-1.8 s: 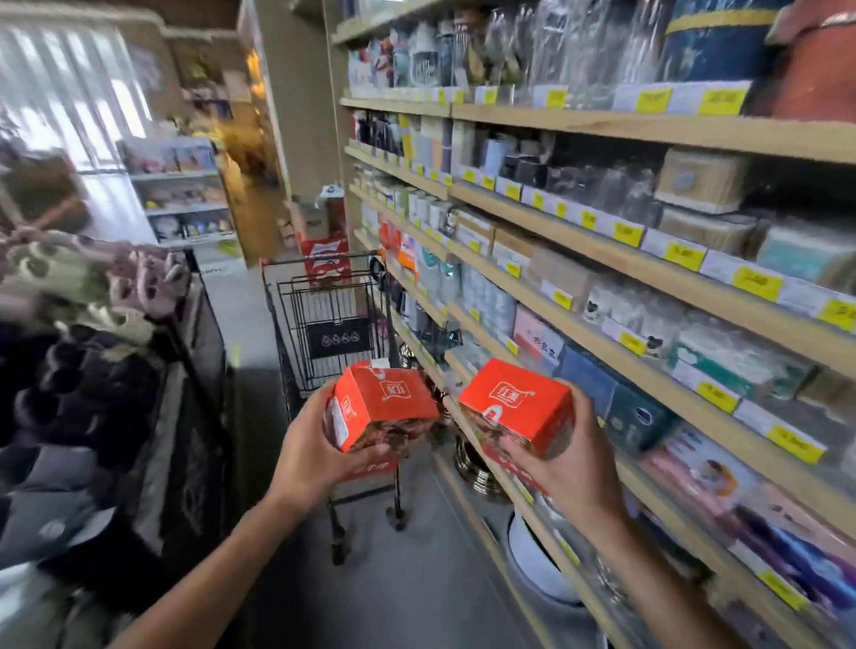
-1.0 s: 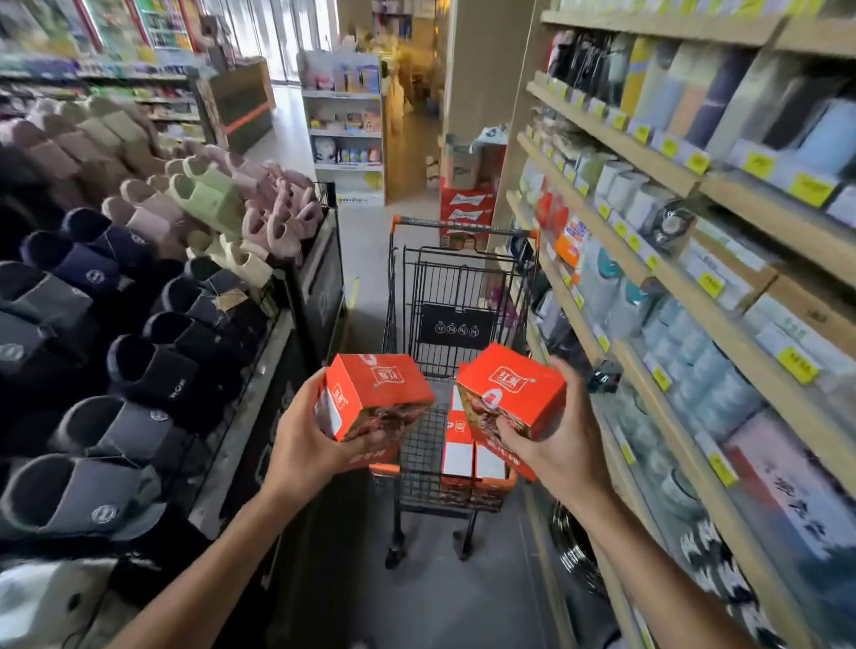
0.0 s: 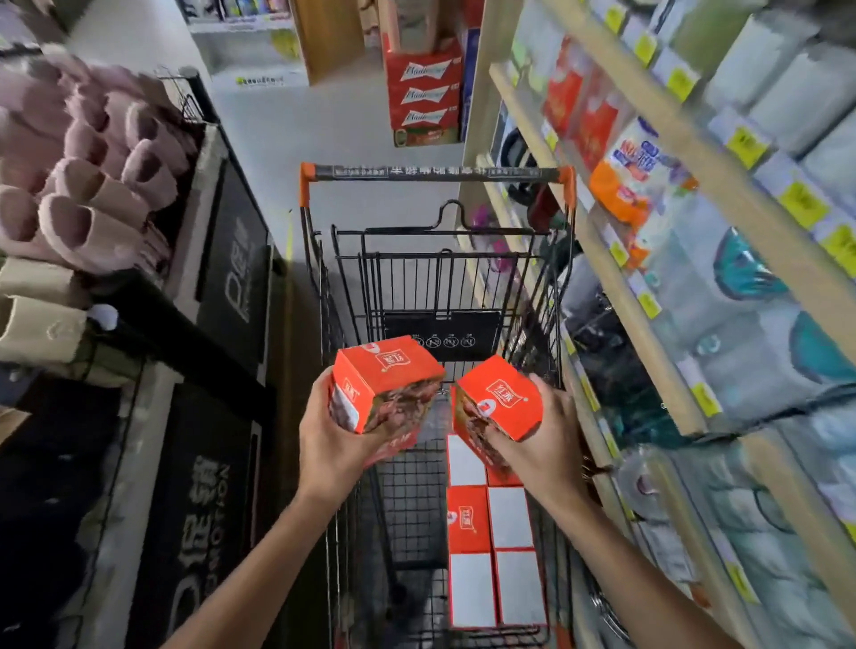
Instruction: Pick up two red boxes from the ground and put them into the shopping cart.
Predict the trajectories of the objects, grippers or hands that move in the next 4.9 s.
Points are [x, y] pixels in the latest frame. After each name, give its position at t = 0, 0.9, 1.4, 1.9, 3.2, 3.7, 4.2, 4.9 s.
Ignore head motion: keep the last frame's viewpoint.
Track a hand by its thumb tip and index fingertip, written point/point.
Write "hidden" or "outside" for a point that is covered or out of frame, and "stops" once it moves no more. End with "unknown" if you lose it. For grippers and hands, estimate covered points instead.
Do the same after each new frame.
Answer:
red snack box: [387, 392] [380, 345] [381, 353] [390, 355] [403, 406] [398, 412] stops
red snack box: [496, 408] [436, 387] [430, 408] stops
left hand: [408, 423]/[353, 365] [391, 373]/[351, 332] [393, 386]/[354, 338] [409, 380]/[364, 351] [415, 417]/[385, 407] [423, 327]/[417, 292] [437, 190]/[450, 103] outside
right hand: [483, 425]/[529, 373] [421, 390]/[456, 377] [411, 421]/[436, 398] [451, 414]/[473, 388] [480, 422]/[495, 389] [478, 341]/[495, 302] [560, 231]/[593, 151] unknown

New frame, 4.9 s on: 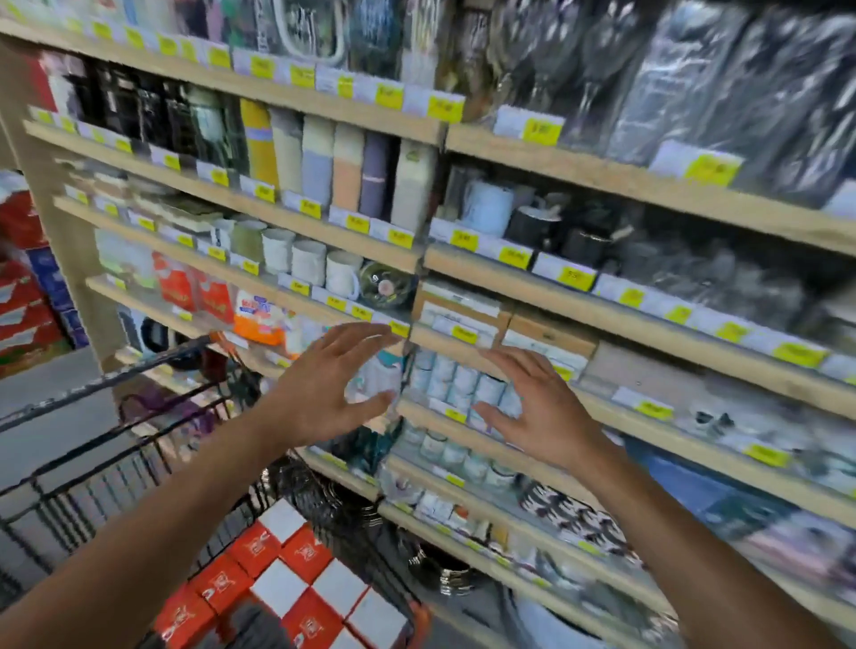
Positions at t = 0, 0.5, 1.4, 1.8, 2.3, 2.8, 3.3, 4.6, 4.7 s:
left hand: [392, 392]/[396, 338] [723, 499]/[699, 440] outside outside outside outside outside outside outside
right hand: [475, 403]/[482, 353] [855, 533]/[829, 472] outside unknown

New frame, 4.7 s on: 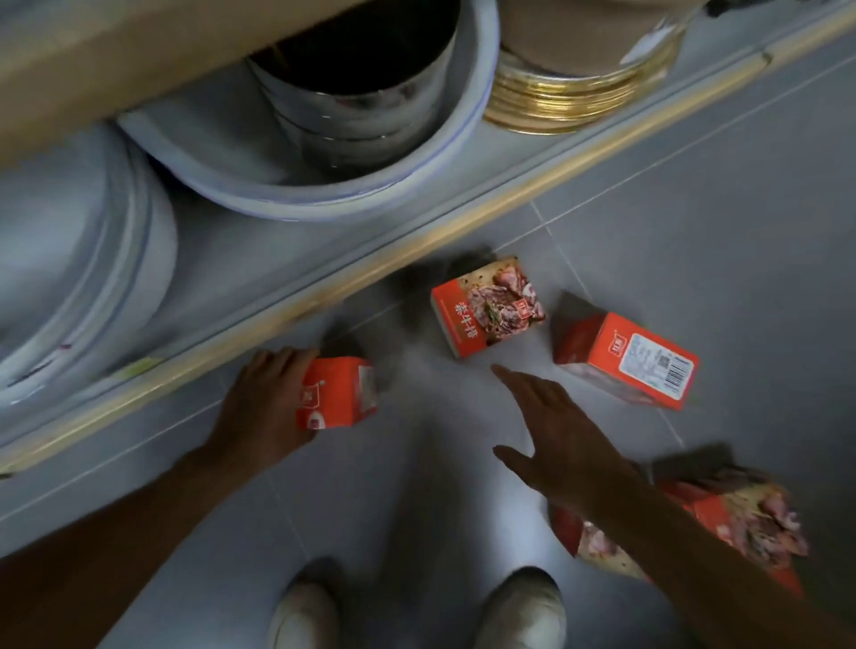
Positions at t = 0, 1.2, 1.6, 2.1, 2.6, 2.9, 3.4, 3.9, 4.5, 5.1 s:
red snack box: [336, 392] [347, 434] hidden hidden hidden hidden hidden hidden hidden hidden
red snack box: [488, 306] [513, 329] outside hidden hidden hidden hidden hidden hidden hidden
left hand: [311, 445]/[313, 365] [324, 507]/[325, 387] unknown
right hand: [486, 444]/[495, 362] [491, 338]/[564, 302] unknown

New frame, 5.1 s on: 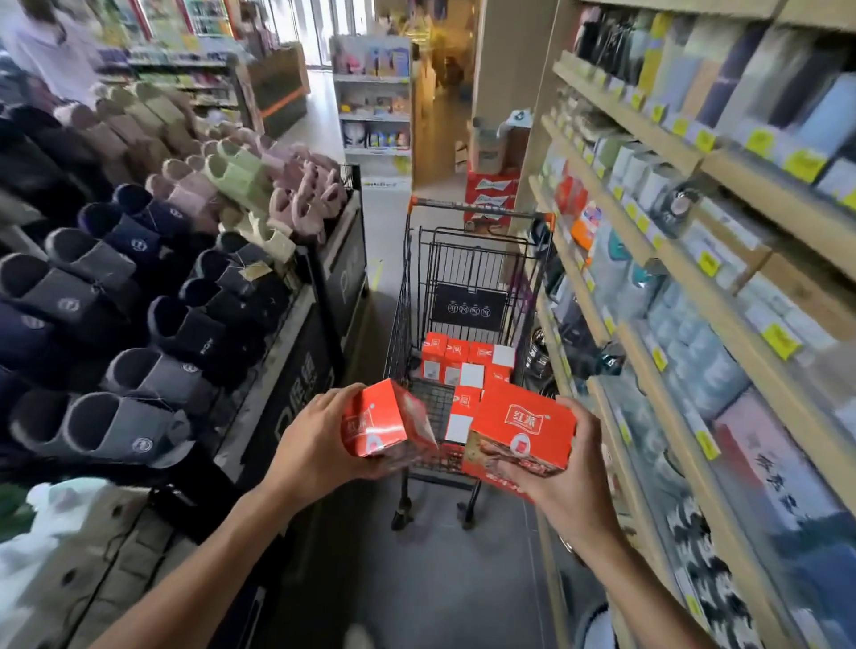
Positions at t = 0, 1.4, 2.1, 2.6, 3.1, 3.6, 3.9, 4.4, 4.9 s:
red snack box: [388, 426] [437, 351] [450, 367] stops
red snack box: [518, 436] [503, 333] [492, 359] [500, 323] [505, 342] [500, 328] stops
left hand: [401, 471]/[367, 381] [447, 354]/[423, 350] [450, 362]/[442, 363] [446, 313]/[449, 306] [444, 312]/[448, 306] [446, 299]/[450, 291] [454, 250]/[458, 238] [452, 163]/[464, 157] [483, 185]/[516, 180]
right hand: [498, 472]/[551, 400] [484, 319]/[520, 310] [474, 352]/[507, 331] [485, 314]/[508, 304] [491, 334]/[511, 327] [487, 317]/[509, 316] [491, 275]/[509, 265] [502, 187]/[521, 193] [529, 230]/[569, 220]

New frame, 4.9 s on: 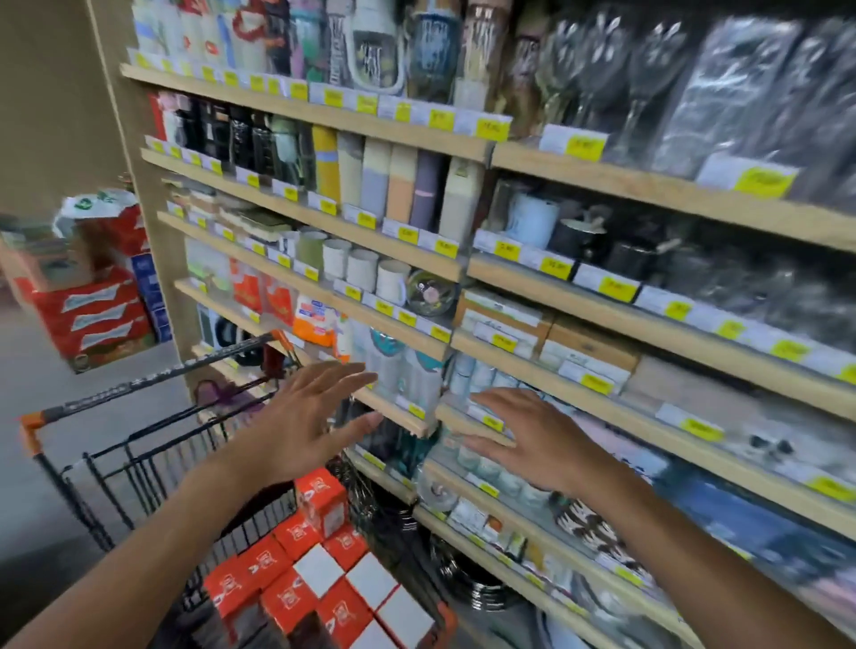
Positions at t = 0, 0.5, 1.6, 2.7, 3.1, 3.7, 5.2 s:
left hand: [383, 419]/[387, 375] [762, 554]/[726, 482] unknown
right hand: [476, 439]/[477, 392] outside unknown

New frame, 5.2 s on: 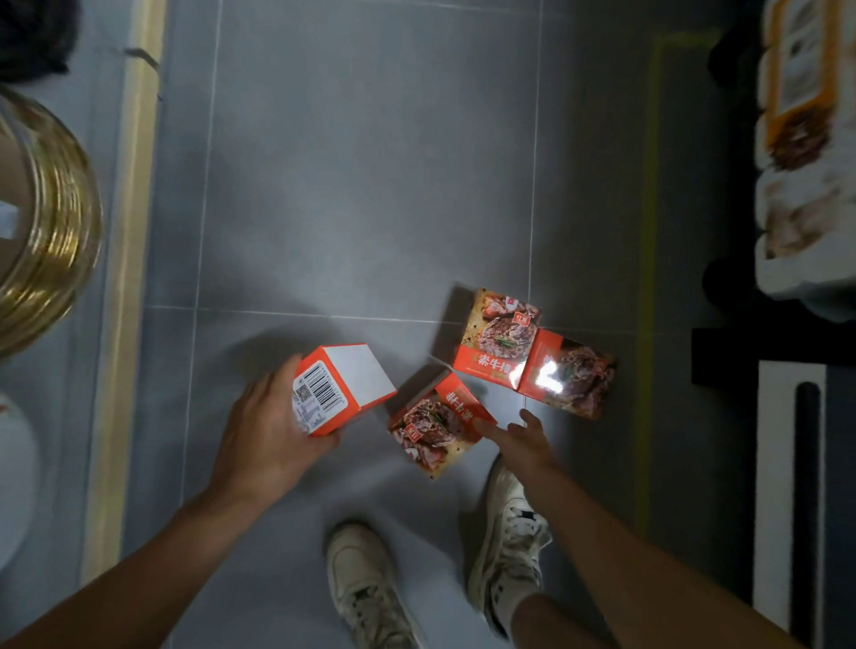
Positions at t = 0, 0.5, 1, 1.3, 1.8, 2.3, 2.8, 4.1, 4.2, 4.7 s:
red snack box: [340, 388] [330, 398] [258, 409] hidden hidden hidden hidden hidden hidden hidden
red snack box: [440, 424] [437, 421] [490, 421] hidden hidden hidden hidden hidden hidden hidden
left hand: [345, 437]/[308, 366] [335, 443]/[299, 374] [259, 494]/[200, 378] unknown
right hand: [471, 425]/[513, 416] [430, 413]/[470, 402] [466, 459]/[543, 381] unknown

